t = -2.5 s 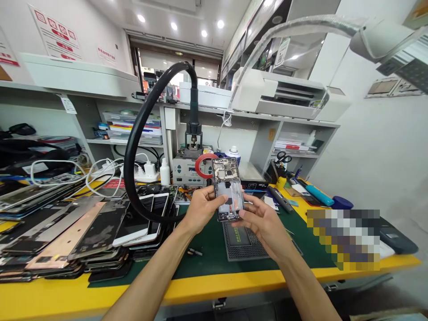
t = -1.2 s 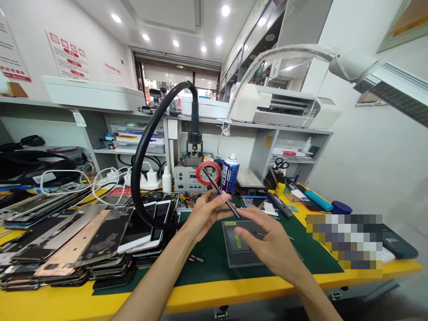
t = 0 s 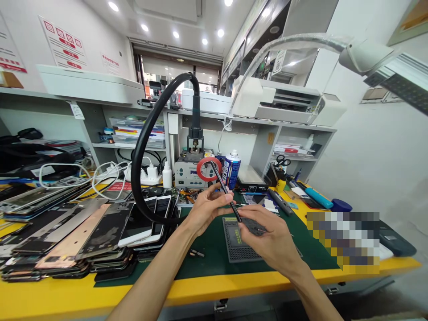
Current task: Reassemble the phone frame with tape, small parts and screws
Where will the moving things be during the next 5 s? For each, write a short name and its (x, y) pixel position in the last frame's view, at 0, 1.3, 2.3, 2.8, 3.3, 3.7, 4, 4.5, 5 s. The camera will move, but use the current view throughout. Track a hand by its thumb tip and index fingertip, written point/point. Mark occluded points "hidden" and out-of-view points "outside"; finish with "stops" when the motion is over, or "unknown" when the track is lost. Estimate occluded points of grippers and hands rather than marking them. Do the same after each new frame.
opened phone frame with screen: (226, 192) (225, 195) (230, 208) (226, 210) (226, 210) (224, 217) (216, 221) (229, 201) (225, 198)
left hand: (231, 196)/(230, 185) (209, 178)/(214, 175) (208, 179)/(213, 186) (207, 178)/(208, 187) (212, 178)/(217, 187) (216, 199)/(219, 201) (211, 206)/(218, 209) (223, 187)/(236, 189) (220, 183)/(234, 184)
right hand: (243, 224)/(236, 215) (244, 221)/(242, 215) (250, 227)/(244, 222) (245, 232)/(242, 224) (243, 239)/(236, 232) (242, 248)/(234, 237) (243, 266)/(239, 245) (260, 226)/(264, 230) (264, 220)/(261, 226)

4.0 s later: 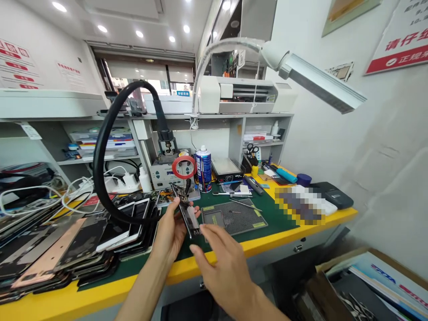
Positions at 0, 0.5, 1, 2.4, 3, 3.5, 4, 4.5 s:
opened phone frame with screen: (186, 210) (199, 192) (195, 190) (194, 198) (195, 200) (197, 215) (199, 218) (204, 224)
left hand: (180, 199)/(188, 200) (192, 181)/(206, 180) (189, 177)/(203, 176) (187, 186)/(199, 187) (189, 186)/(202, 189) (199, 193)/(207, 201) (199, 198)/(201, 199) (198, 201)/(199, 200)
right hand: (203, 240)/(201, 224) (231, 208)/(236, 211) (234, 203)/(233, 208) (219, 215)/(223, 216) (222, 217)/(227, 218) (225, 216)/(227, 216) (219, 219)/(220, 218) (224, 211)/(223, 212)

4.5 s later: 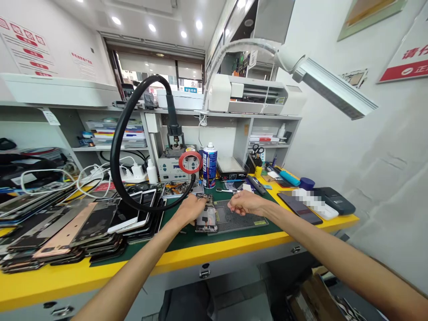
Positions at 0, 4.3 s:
left hand: (203, 195)/(203, 195) (149, 276)/(148, 293)
right hand: (227, 207)/(226, 208) (213, 220)/(216, 224)

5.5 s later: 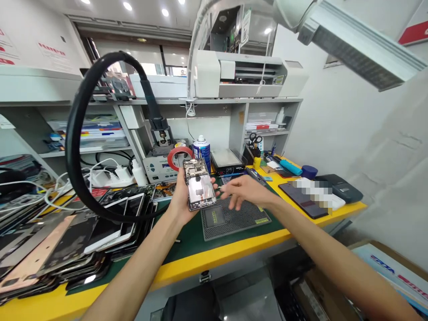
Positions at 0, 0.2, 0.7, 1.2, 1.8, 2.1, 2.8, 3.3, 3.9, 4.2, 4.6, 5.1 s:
opened phone frame with screen: (199, 184) (197, 183) (190, 182) (192, 184) (196, 188) (195, 188) (194, 186) (197, 187) (197, 189) (197, 188) (197, 189) (200, 195)
metal tweezers: (243, 198) (243, 198) (250, 193) stops
small silver screwdriver: hidden (239, 188) (239, 188) (237, 186) (255, 135) (251, 140) (248, 144) hidden hidden hidden hidden hidden
tiny black phone part: hidden hidden hidden hidden hidden hidden hidden hidden hidden (229, 200) (202, 190) (206, 193)
left hand: (185, 167)/(209, 171) (182, 167)/(205, 169) (174, 168)/(196, 168) (176, 170)/(197, 170) (183, 172)/(199, 173) (180, 172)/(198, 173) (175, 171)/(197, 172) (178, 172)/(200, 174) (181, 173)/(202, 175) (180, 172)/(200, 174) (179, 171)/(197, 173) (187, 174)/(205, 177)
right hand: (223, 188)/(223, 194) (243, 195)/(248, 197) (261, 195)/(261, 199) (242, 191)/(243, 188) (254, 136)/(257, 132) (253, 138)/(256, 135) (250, 138)/(254, 135) (248, 194)/(249, 198) (231, 203)/(236, 206) (230, 200)/(232, 200) (201, 189)/(202, 188) (205, 191)/(205, 196)

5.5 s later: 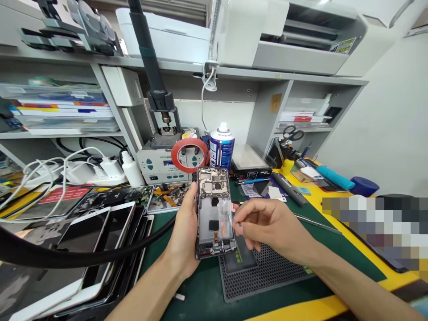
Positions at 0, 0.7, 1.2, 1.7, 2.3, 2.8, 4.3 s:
opened phone frame with screen: (215, 212) (225, 218) (231, 219) (229, 209) (228, 208) (225, 207) (213, 194)
metal tweezers: (316, 224) (316, 224) (316, 224) (316, 224) (316, 224) (316, 224) (277, 200)
tiny black phone part: (235, 227) (234, 224) (242, 236) (240, 235) (237, 239) (235, 236) hidden
left hand: (201, 185)/(226, 191) (213, 190)/(235, 192) (222, 247)/(244, 212) (235, 253)/(242, 210) (241, 252)/(243, 212) (241, 242)/(239, 204) (224, 227)/(223, 189)
right hand: (234, 227)/(234, 227) (239, 228)/(229, 221) (252, 243)/(243, 236) (252, 240)/(244, 237) (249, 252)/(246, 256) (249, 247)/(242, 253) (282, 197)/(264, 201)

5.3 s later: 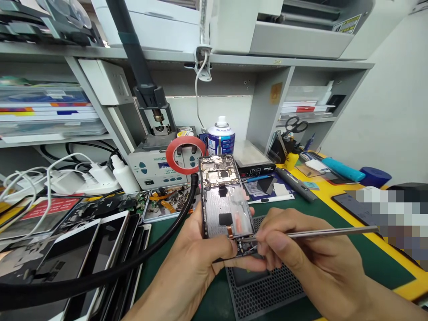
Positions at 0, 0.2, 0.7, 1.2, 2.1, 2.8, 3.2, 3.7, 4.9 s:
metal tweezers: (308, 234) (309, 234) (314, 237) (315, 240) (313, 240) (318, 246) (314, 239) (309, 237) (312, 200)
left hand: (245, 248)/(237, 204) (246, 245)/(239, 205) (247, 242)/(236, 201) (247, 242)/(236, 202) (248, 241)/(237, 203) (250, 241)/(238, 201) (251, 242)/(242, 203) (247, 240)/(239, 202) (232, 237)/(230, 195)
right hand: (267, 240)/(263, 251) (268, 241)/(264, 252) (266, 244)/(259, 250) (267, 246)/(259, 249) (266, 248)/(259, 257) (266, 247)/(262, 262) (267, 246)/(260, 256) (270, 240)/(261, 256) (296, 185)/(290, 218)

